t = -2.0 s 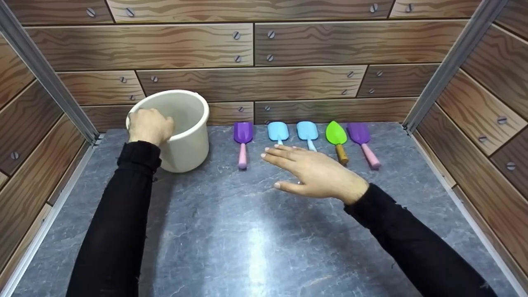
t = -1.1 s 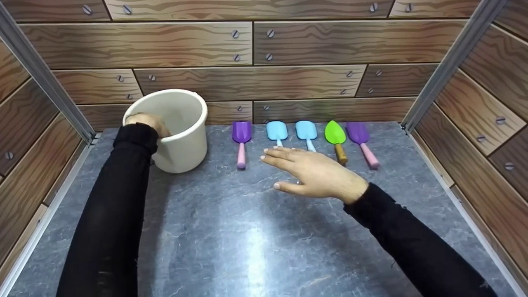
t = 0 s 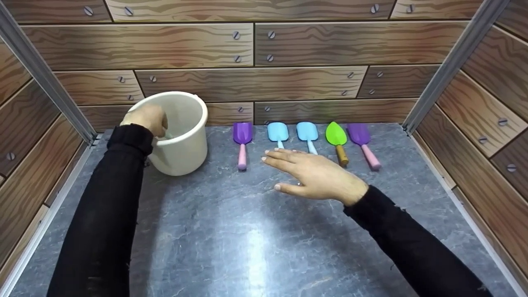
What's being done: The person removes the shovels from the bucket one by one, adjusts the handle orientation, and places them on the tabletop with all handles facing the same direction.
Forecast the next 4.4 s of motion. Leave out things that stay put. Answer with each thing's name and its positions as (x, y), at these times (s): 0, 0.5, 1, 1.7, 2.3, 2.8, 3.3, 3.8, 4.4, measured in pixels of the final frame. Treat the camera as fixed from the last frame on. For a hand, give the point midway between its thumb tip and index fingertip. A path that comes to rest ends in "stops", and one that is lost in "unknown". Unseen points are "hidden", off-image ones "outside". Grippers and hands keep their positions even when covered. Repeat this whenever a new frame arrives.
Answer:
light blue toy shovel with rounded triangular blade: (167, 134) (168, 129) (168, 124) (169, 112) (169, 99) (180, 100) (195, 106) (208, 115) (221, 125)
left hand: (173, 137) (179, 128) (177, 121) (174, 111) (176, 105) (187, 108) (202, 115) (215, 125) (226, 135)

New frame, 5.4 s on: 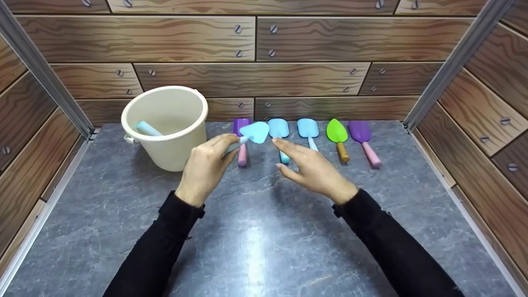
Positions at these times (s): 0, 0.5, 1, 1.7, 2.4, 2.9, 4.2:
light blue toy shovel with rounded triangular blade: (243, 139) (256, 146) (261, 159) (266, 161) (277, 169) (280, 182) (286, 203)
left hand: (248, 149) (258, 156) (267, 163) (273, 168) (267, 166) (264, 162) (262, 165)
right hand: (282, 157) (276, 158) (272, 164) (277, 167) (288, 173) (289, 186) (293, 208)

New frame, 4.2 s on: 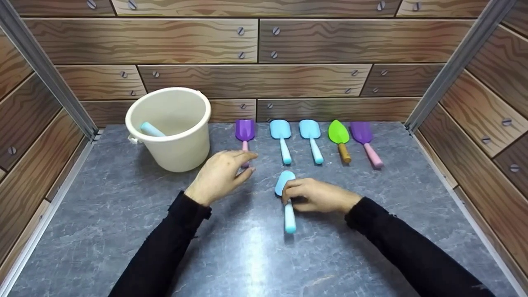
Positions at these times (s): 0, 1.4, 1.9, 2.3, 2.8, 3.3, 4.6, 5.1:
left hand: (264, 166) (250, 153) (241, 144) (230, 138) (207, 129) (192, 125) (180, 134) (165, 136)
right hand: (295, 209) (283, 183) (280, 180) (277, 183) (275, 184) unknown

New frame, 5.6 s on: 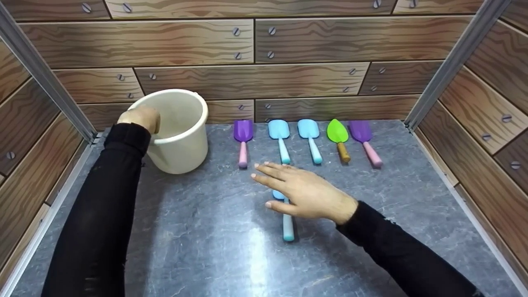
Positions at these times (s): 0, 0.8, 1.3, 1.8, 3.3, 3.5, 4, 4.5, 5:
light blue toy shovel with rounded triangular blade: hidden (169, 130) (175, 122) (176, 116) (164, 84) (168, 81) (181, 85) (200, 95) (217, 105)
left hand: (159, 138) (175, 131) (186, 120) (183, 109) (164, 83) (168, 84) (184, 91) (201, 104) (216, 116)
right hand: (267, 192) (269, 190) (271, 186) (273, 183) unknown

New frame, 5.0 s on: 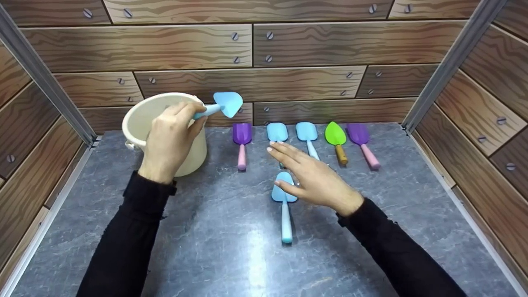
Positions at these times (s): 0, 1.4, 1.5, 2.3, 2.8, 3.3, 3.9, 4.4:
light blue toy shovel with rounded triangular blade: (215, 108) (253, 142) (255, 145) (263, 164) (276, 163) (304, 166) (316, 178) hidden
left hand: (214, 119) (252, 156) (254, 159) (268, 175) (263, 169) (253, 169) (252, 180) unknown
right hand: (280, 170) (274, 160) (273, 160) (275, 168) (289, 168) (311, 174) (322, 186) unknown

